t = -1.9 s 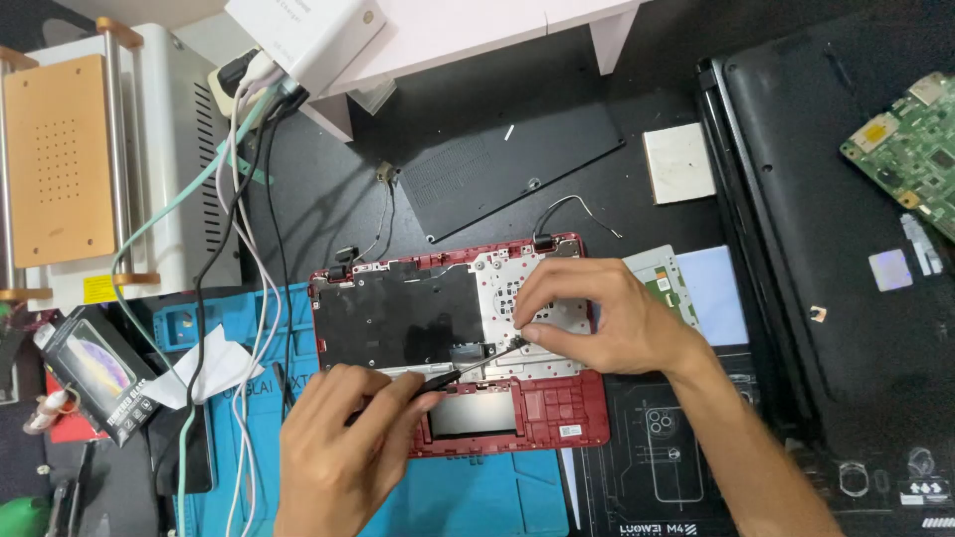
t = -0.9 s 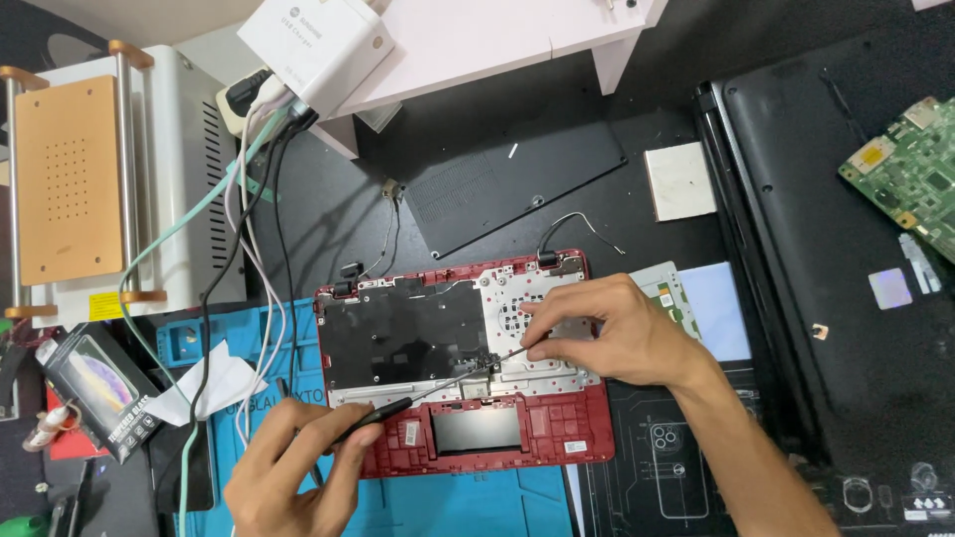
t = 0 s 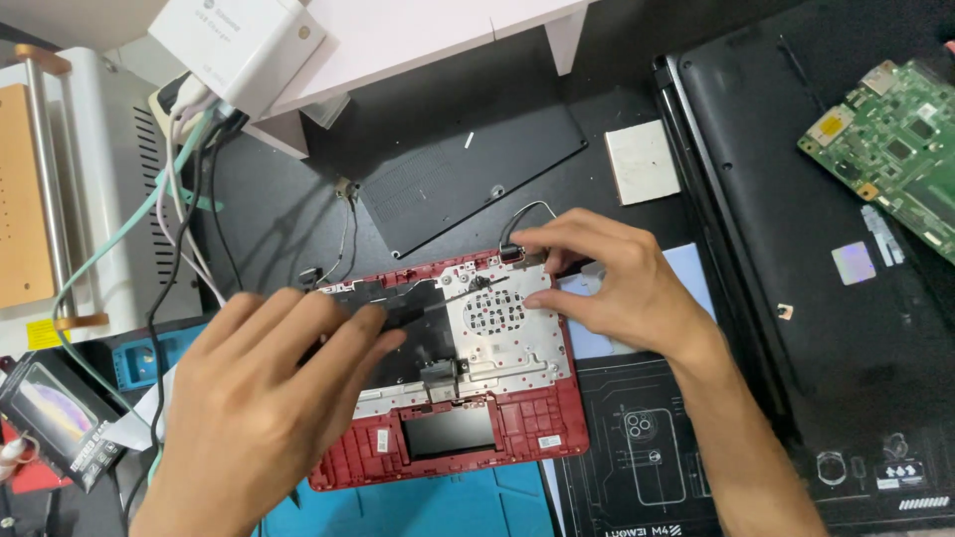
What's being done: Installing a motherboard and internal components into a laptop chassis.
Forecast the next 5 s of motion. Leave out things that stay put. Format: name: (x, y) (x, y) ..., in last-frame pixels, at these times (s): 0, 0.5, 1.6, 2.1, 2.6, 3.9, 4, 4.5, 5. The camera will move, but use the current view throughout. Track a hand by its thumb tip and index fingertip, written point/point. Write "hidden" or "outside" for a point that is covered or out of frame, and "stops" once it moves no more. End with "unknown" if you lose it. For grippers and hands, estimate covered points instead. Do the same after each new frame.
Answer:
black-handled screwdriver: (422, 310) (496, 254) hidden hidden (511, 261) (413, 404) (415, 405) (415, 411) (414, 414)
left hand: (386, 351)/(371, 314) (444, 296)/(461, 255) (463, 283)/(466, 278) (554, 292)/(541, 234) (442, 284)/(438, 266) (366, 421)/(357, 396) (366, 419)/(359, 397) (366, 417)/(357, 404) (364, 418)/(357, 417)
right hand: (533, 306)/(515, 245) (546, 270)/(536, 235) (554, 268)/(562, 247) (545, 285)/(556, 249) (555, 277)/(545, 245) (528, 394)/(518, 359) (525, 397)/(515, 362) (522, 404)/(514, 367) (515, 402)/(509, 365)

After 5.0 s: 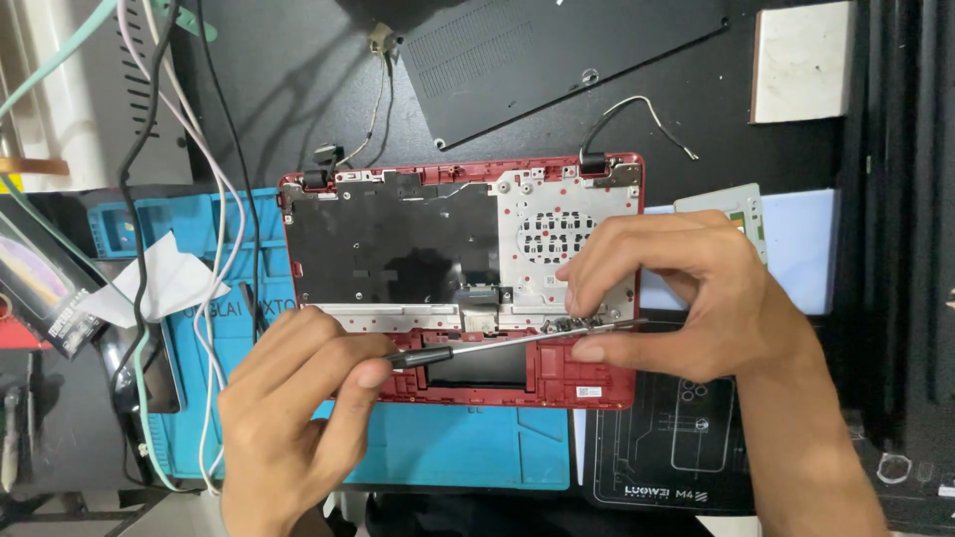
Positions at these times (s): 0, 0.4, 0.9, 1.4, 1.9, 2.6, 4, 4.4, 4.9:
black-handled screwdriver: (451, 352) (450, 351) (452, 355) (450, 358) (447, 358) (442, 351) (461, 342) (462, 337) (406, 313)
left hand: (388, 352)/(379, 348) (388, 352)/(383, 346) (389, 355)/(378, 361) (386, 357)/(378, 364) (378, 355)/(376, 363) (377, 354)/(374, 355) (403, 357)/(395, 361) (409, 355)/(400, 356) (344, 333)/(340, 333)
right hand: (581, 354)/(584, 309) (580, 349)/(580, 309) (580, 349)/(584, 311) (579, 354)/(582, 312) (578, 354)/(585, 316) (579, 336)/(587, 298) (579, 316)/(557, 290) (568, 300)/(556, 287) (601, 242)/(612, 225)

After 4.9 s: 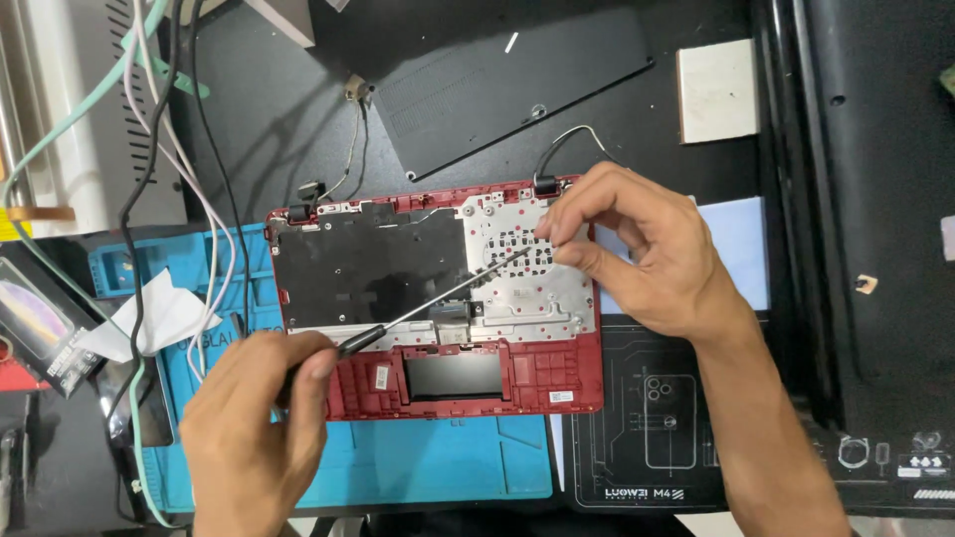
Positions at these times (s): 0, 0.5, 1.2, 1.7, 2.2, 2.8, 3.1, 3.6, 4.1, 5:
black-handled screwdriver: (384, 328) (399, 325) (447, 237) (533, 196) (572, 189) hidden hidden hidden hidden (448, 238)
left hand: (326, 348)/(322, 348) (334, 340)/(324, 339) (369, 268)/(358, 230) (462, 232)/(482, 203) (489, 222)/(547, 176) (517, 245)/(565, 181) (517, 234)/(527, 214) (499, 256)/(510, 228) (577, 240)/(603, 206) (390, 255)/(359, 248)
right hand: (555, 255)/(563, 240) (565, 265)/(578, 239) (595, 224)/(609, 206) (613, 174)/(607, 114) (574, 201)/(566, 166) (573, 204)/(558, 169) (581, 198)/(565, 173) (585, 205)/(577, 180) (572, 213)/(575, 197) (588, 177)/(572, 153)

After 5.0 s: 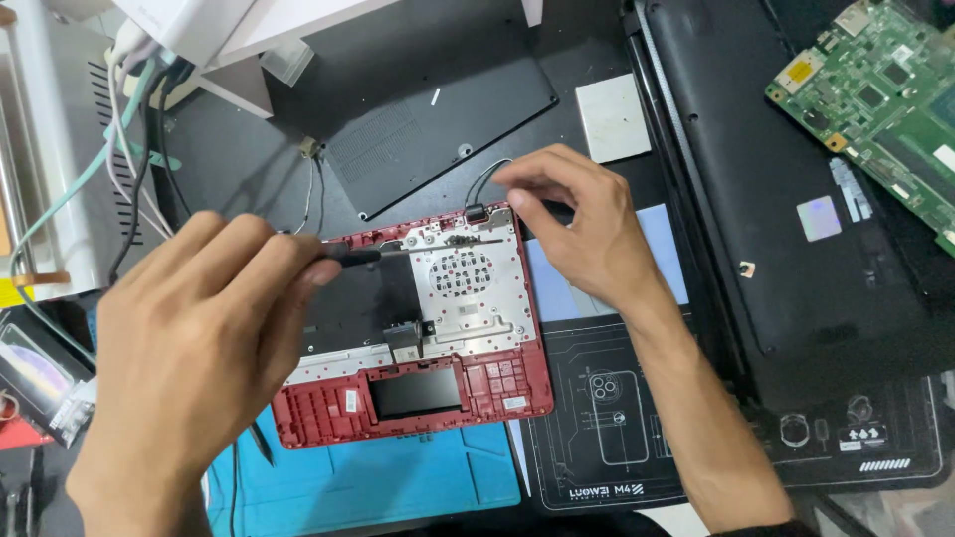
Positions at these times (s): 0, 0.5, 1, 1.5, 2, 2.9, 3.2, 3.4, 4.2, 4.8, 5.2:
black-handled screwdriver: (378, 255) (352, 303) (394, 229) (442, 208) (453, 203) hidden hidden hidden hidden hidden (366, 227)
left hand: (328, 273)/(300, 268) (298, 317)/(286, 310) (366, 246)/(347, 228) (390, 240)/(404, 209) (393, 234)/(405, 206) (482, 244)/(501, 185) (448, 235)/(467, 185) (456, 244)/(502, 176) (454, 216)/(449, 211) (421, 220)/(425, 186) (321, 229)/(283, 233)
right hand: (514, 197)/(498, 178) (488, 292)/(474, 266) (513, 214)/(513, 181) (515, 217)/(506, 193) (515, 218)/(505, 194) (520, 220)/(501, 205) (517, 215)/(505, 200) (520, 214)/(512, 211) (517, 213)/(511, 208) (516, 220)/(506, 194) (489, 242)/(487, 233)

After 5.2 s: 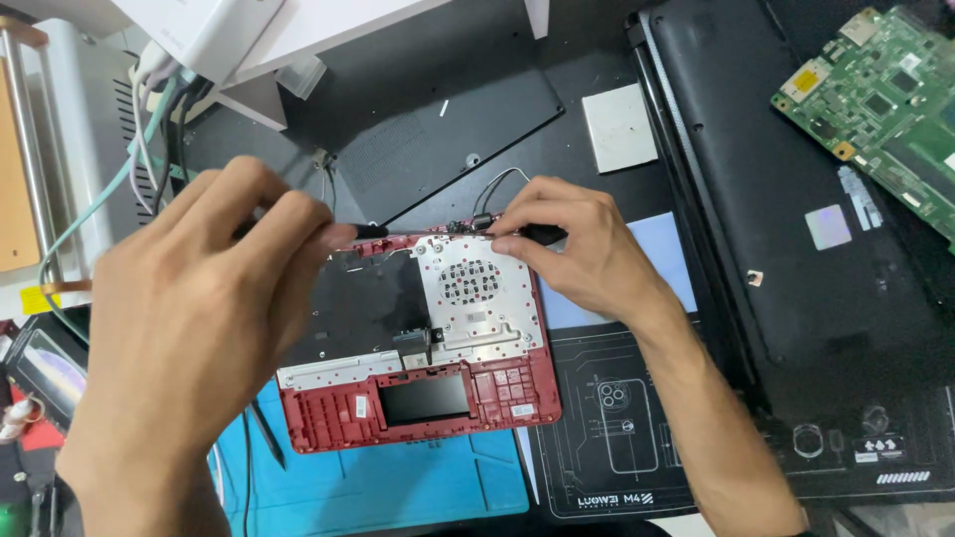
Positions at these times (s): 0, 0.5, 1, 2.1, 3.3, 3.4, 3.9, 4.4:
black-handled screwdriver: (380, 231) (333, 318) (350, 348) (361, 352) stops
left hand: (337, 233)/(301, 236) (293, 324)/(279, 312) (300, 363)/(284, 351) (316, 368)/(297, 356) (321, 364)/(304, 352) stops
right hand: (498, 248)/(496, 239) (471, 303)/(466, 289) (468, 334)/(470, 310) (471, 330)/(462, 310) (471, 320)/(460, 306) (466, 316)/(455, 304) (478, 315)/(463, 305) (476, 328)/(460, 305)

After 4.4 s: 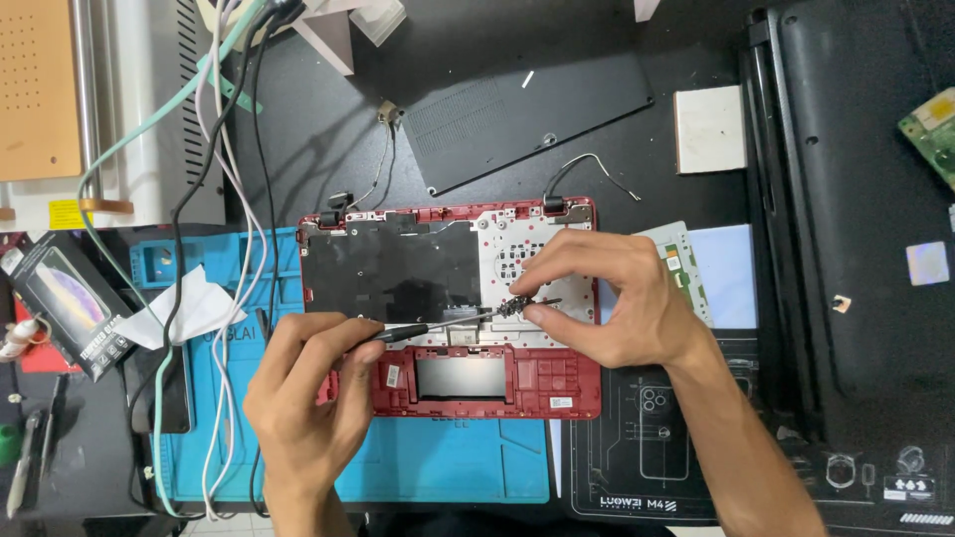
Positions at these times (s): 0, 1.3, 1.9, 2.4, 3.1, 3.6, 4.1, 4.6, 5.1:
black-handled screwdriver: (427, 327) (427, 325) (425, 327) (427, 329) (432, 319) (439, 317) (395, 331) (392, 339) (500, 234)
left hand: (376, 338)/(365, 322) (374, 332)/(363, 320) (365, 329)/(366, 322) (369, 330)/(371, 325) (376, 326)/(373, 325) (383, 325)/(380, 325) (330, 340)/(328, 341) (326, 348)/(320, 344) (456, 246)/(439, 231)
right hand: (540, 318)/(529, 293) (540, 317)/(526, 296) (541, 327)/(527, 299) (533, 328)/(527, 306) (530, 310)/(534, 304) (532, 308)/(531, 298) (549, 287)/(557, 277) (553, 285)/(558, 275) (620, 196)/(602, 148)

